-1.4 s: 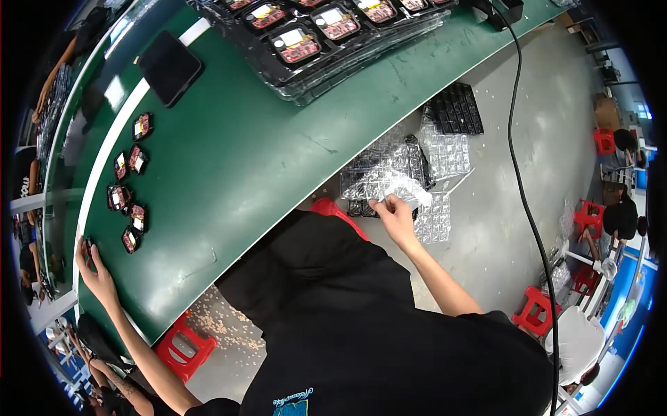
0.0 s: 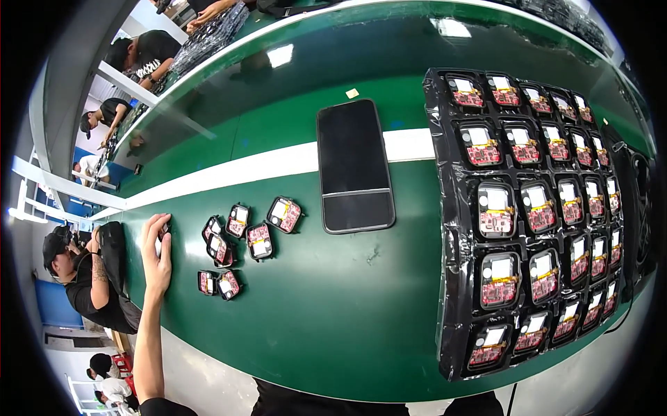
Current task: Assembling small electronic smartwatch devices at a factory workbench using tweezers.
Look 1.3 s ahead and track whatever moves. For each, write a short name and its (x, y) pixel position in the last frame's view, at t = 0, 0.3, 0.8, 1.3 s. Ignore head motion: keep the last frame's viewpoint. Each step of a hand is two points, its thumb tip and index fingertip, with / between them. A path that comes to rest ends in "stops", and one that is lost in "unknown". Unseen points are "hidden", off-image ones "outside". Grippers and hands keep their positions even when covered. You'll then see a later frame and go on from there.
clear plastic blister tray: hidden hidden (457, 345) outside
right hand: (407, 212)/(412, 208) (407, 232)/(412, 226) (461, 349)/(466, 344) outside

